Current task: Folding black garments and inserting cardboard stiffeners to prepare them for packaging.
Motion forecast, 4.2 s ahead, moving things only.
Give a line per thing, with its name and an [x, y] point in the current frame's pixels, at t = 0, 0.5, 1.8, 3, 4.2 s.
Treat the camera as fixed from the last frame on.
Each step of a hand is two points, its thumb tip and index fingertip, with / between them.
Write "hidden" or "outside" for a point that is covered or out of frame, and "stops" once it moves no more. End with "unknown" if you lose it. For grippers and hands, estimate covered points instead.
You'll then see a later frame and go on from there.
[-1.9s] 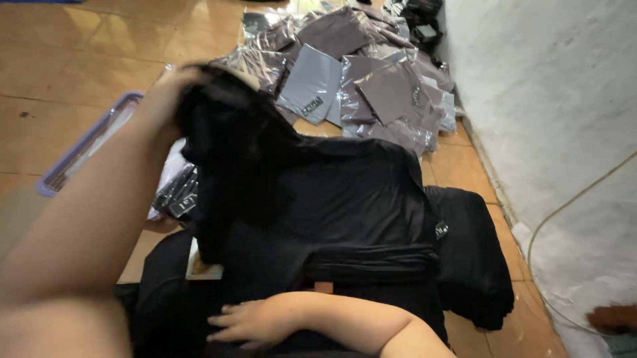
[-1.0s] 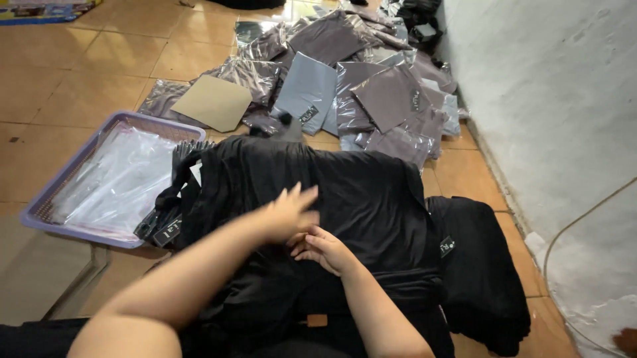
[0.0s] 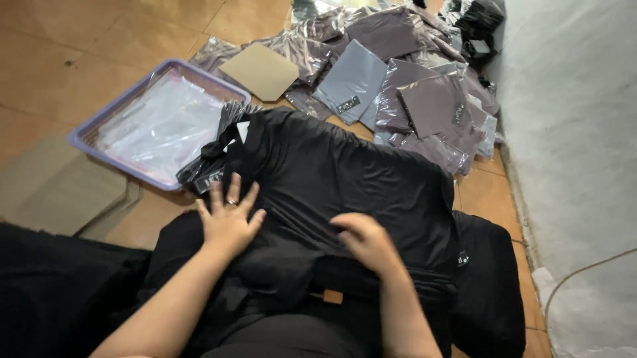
black shirt: [333, 209] [329, 217] [316, 218] [291, 207] [326, 203]
left hand: [262, 216]/[255, 187] [251, 232]/[215, 197] [208, 250]/[207, 238] [222, 219]/[216, 222] [214, 280]/[208, 274]
right hand: [347, 236]/[339, 223] [430, 271]/[450, 273] [440, 262]/[454, 248] [252, 129]/[254, 118] [427, 258]/[430, 264]

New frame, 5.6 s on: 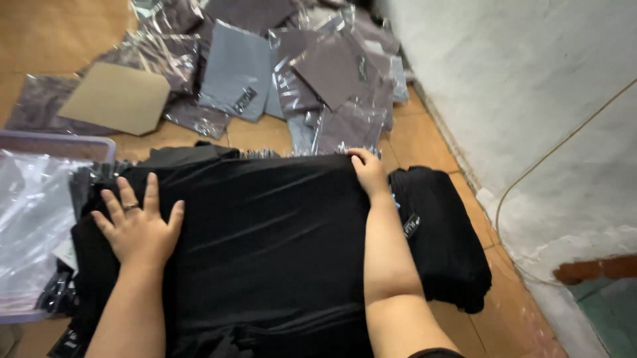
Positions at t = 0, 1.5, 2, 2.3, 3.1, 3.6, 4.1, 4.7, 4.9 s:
right hand: [355, 159]/[349, 154] [354, 153]/[352, 150] [370, 154]/[362, 156] [350, 163]/[350, 161] [355, 159]/[364, 158] [364, 156]/[360, 157] [359, 155]/[361, 165] [386, 144]/[385, 154] [385, 145]/[380, 146]

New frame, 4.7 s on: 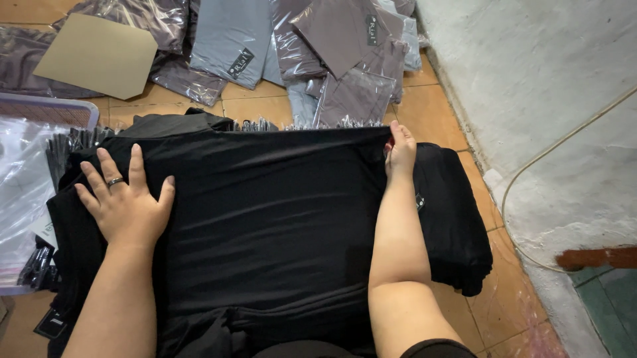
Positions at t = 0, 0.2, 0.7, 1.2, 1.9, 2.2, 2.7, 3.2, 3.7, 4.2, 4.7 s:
black shirt: [252, 221] [252, 221] [249, 220] [249, 222] [249, 221] [254, 220] [255, 218] [227, 236] [234, 236] [223, 255] [233, 232]
left hand: [169, 181]/[131, 149] [169, 181]/[131, 150] [168, 182]/[129, 149] [178, 187]/[136, 149] [174, 183]/[136, 147] [166, 189]/[140, 155] [121, 261]/[95, 232] [88, 307]/[81, 307] [120, 311]/[93, 308] [138, 302]/[101, 296] [180, 337]/[151, 297]
right hand: [396, 123]/[394, 134] [395, 124]/[390, 125] [380, 135]/[379, 125] [376, 127]/[375, 111] [348, 132]/[343, 126] [358, 133]/[352, 125] [358, 130]/[351, 120] [340, 135]/[329, 127] [338, 148]/[328, 140] [148, 208]/[131, 175] [162, 199]/[150, 182]

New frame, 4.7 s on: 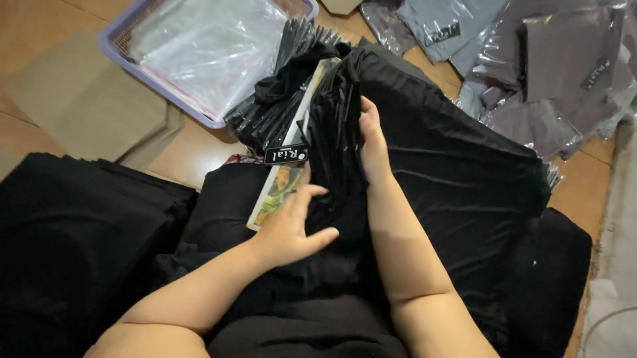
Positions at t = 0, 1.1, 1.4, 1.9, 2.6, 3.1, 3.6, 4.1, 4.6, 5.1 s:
black shirt: [413, 184] [427, 185] stops
left hand: [333, 236]/[322, 191] [293, 203]/[299, 167] [295, 210]/[293, 167] [251, 176]/[253, 175] [284, 188]/[285, 182] [248, 159]/[252, 154] [282, 175]/[281, 173] [224, 155]/[228, 126] [287, 175]/[273, 186] [253, 168]/[249, 160]
right hand: [362, 119]/[358, 98] [339, 139]/[359, 97] [339, 137]/[359, 98] stops

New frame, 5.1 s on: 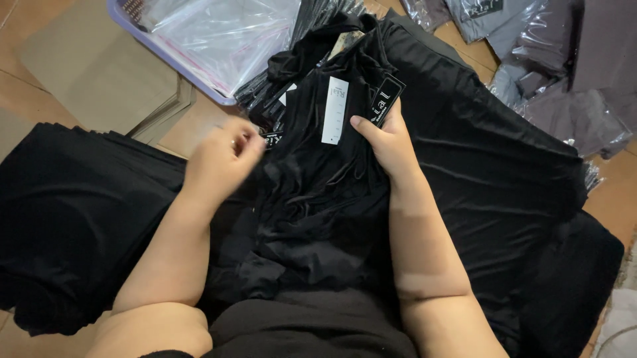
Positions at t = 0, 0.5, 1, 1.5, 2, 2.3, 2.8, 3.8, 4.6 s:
black shirt: [442, 177] [441, 175] [440, 174] [441, 174] [440, 175] [440, 177] [441, 178] [431, 178] [435, 191]
left hand: [258, 147]/[253, 138] [240, 137]/[233, 131] [230, 132]/[220, 146] [255, 175]/[245, 184] [240, 177]/[237, 188] [256, 158]/[264, 143] [262, 156]/[260, 150] [262, 82]/[263, 73] [370, 225]/[402, 196]
right hand: [357, 122]/[377, 82] [359, 120]/[377, 84] [359, 121]/[380, 83] [359, 121]/[378, 84] [359, 120]/[378, 83] [358, 121]/[376, 86] [358, 123]/[376, 87] [354, 126]/[377, 86] [367, 119]/[361, 92]

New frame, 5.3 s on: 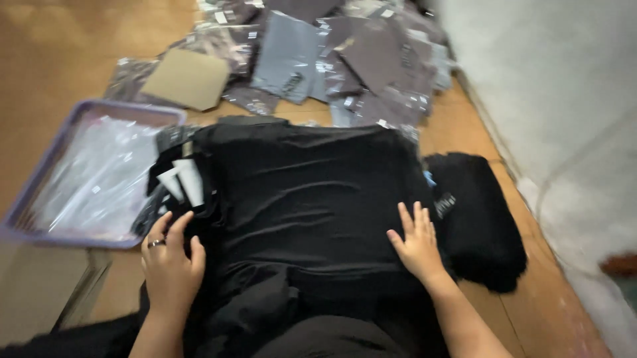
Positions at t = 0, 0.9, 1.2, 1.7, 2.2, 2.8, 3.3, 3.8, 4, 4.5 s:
black shirt: [299, 204] [299, 204] [311, 199] [317, 197] [317, 199] [315, 198] stops
left hand: [197, 241]/[189, 215] [188, 206]/[165, 181] [334, 249]/[343, 217] [414, 291]/[404, 258] [412, 261]/[410, 256] [422, 276]/[406, 254] [416, 261]/[405, 255] [412, 261]/[403, 255] [413, 261]/[406, 250] [415, 263]/[407, 250]
right hand: [389, 233]/[403, 206] [460, 280]/[451, 272] [454, 274]/[432, 282] [460, 263]/[428, 260] [437, 263]/[443, 253] [423, 251]/[420, 256] [478, 236]/[472, 235] [443, 231]/[438, 230] [465, 229]/[462, 229] [425, 241]/[434, 233]

